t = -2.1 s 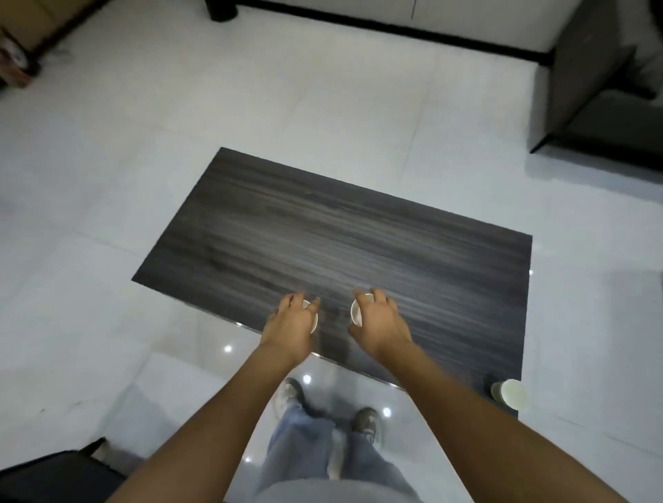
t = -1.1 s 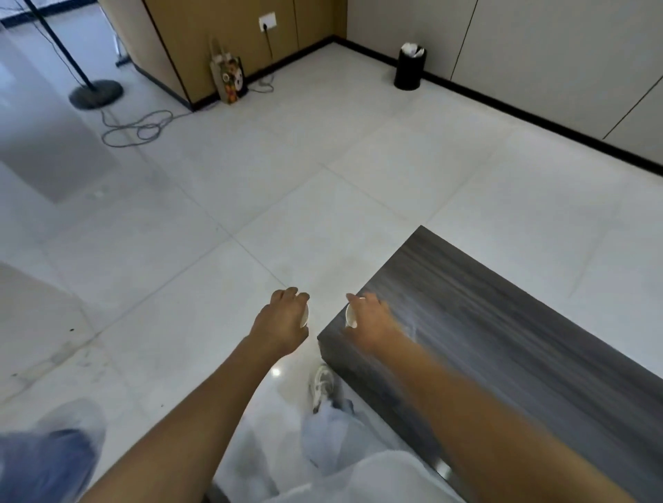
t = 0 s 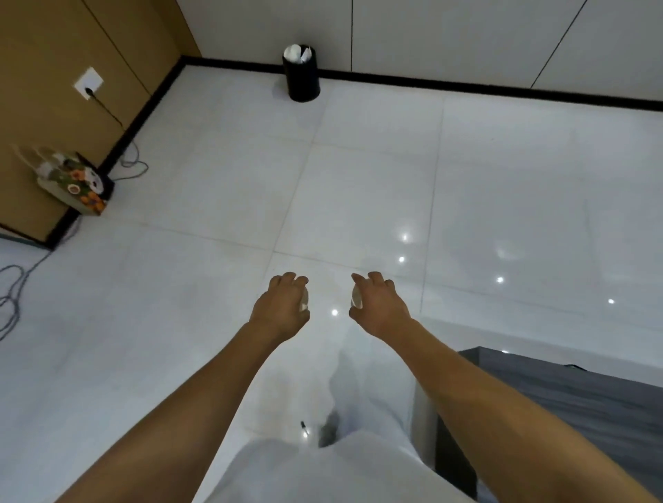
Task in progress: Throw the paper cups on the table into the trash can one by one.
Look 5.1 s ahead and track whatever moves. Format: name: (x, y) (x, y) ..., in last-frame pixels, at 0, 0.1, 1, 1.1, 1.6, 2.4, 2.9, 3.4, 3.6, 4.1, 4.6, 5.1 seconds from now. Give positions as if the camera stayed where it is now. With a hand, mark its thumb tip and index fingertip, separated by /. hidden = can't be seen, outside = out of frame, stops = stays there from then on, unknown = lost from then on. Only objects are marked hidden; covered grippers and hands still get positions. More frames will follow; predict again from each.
white paper cup: (302, 299) (302, 266) (298, 41) (296, 21) outside outside (276, 8) (289, 47) (291, 52) stops
white paper cup: (357, 297) (359, 267) (329, 43) (325, 21) outside outside outside (296, 42) (295, 50) stops
left hand: (305, 306)/(304, 274) (304, 271)/(304, 243) (298, 40)/(296, 28) (297, 20)/(295, 7) outside outside (278, 1)/(270, 4) (291, 42)/(283, 44) (294, 46)/(287, 49) (291, 43)/(284, 46) outside outside
right hand: (353, 307)/(356, 273) (353, 275)/(358, 244) (326, 40)/(327, 27) (321, 18)/(323, 3) outside outside outside (294, 41)/(291, 38) (295, 51)/(291, 47) (295, 48)/(289, 42) outside outside

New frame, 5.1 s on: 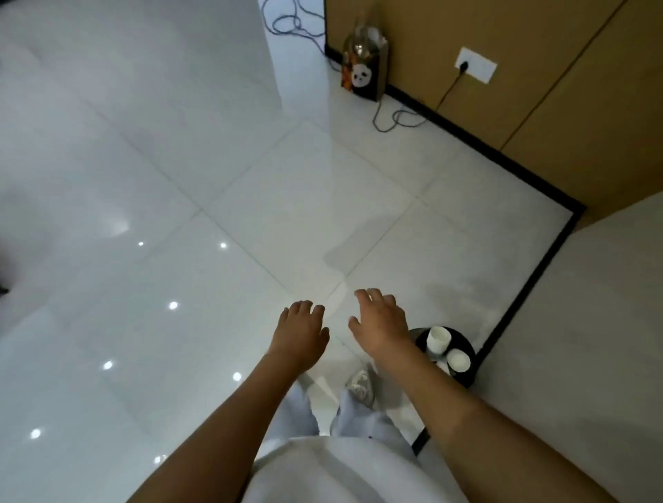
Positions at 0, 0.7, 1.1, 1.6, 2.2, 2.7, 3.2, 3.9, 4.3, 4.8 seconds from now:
left hand: (327, 324)/(321, 303) outside outside outside outside outside outside outside outside outside
right hand: (350, 313)/(356, 289) outside outside outside outside outside outside outside outside outside

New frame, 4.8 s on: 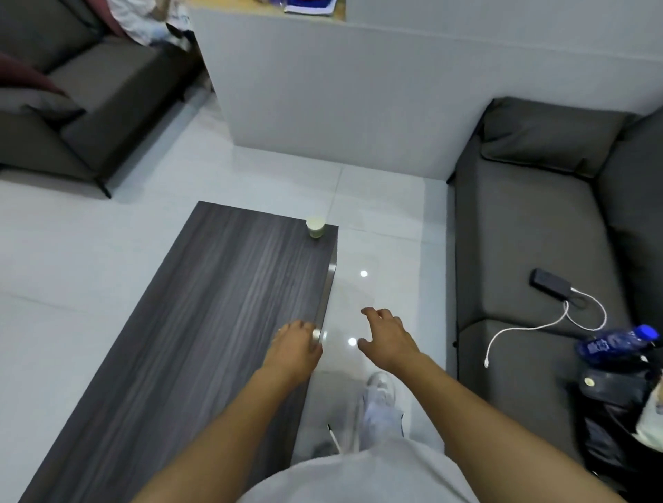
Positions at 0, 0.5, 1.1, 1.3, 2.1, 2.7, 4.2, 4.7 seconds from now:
white paper cup: (316, 226) (316, 226) (316, 226) (315, 226) (293, 219) (261, 357) outside hidden
left hand: (319, 339)/(312, 326) (327, 226)/(317, 225) (292, 210)/(283, 212) (294, 224)/(288, 229) (288, 216)/(274, 220) (287, 369)/(267, 393) unknown
right hand: (360, 336)/(364, 306) (357, 216)/(356, 202) (315, 203)/(310, 191) (314, 224)/(306, 211) (298, 209)/(277, 208) (280, 343)/(247, 364) outside unknown

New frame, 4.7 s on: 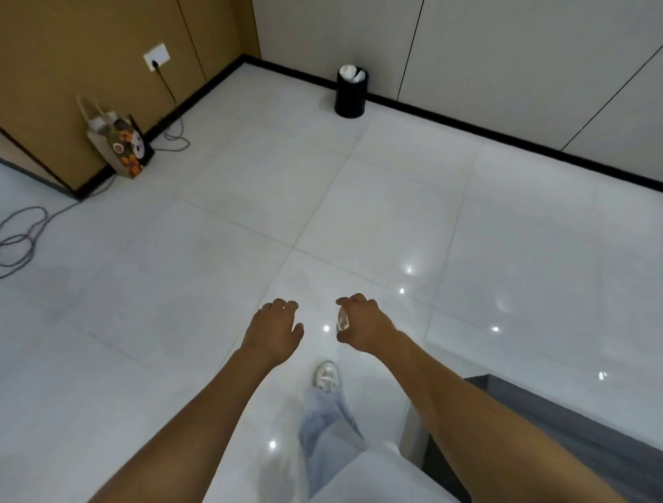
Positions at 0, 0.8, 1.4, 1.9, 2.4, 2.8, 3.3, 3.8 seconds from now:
white paper cup: (344, 319) (332, 97) (352, 31) (348, 2) outside (345, 32) (341, 65) (343, 72)
left hand: (301, 321)/(295, 303) (301, 90)/(300, 87) (330, 23)/(328, 24) outside outside (333, 18)/(330, 21) (327, 56)/(325, 59) (328, 60)/(327, 62)
right hand: (340, 335)/(339, 300) (328, 100)/(332, 89) (349, 33)/(352, 27) (345, 4)/(349, 1) (346, 0)/outside (342, 33)/(345, 31) (340, 67)/(340, 64) (341, 75)/(341, 69)

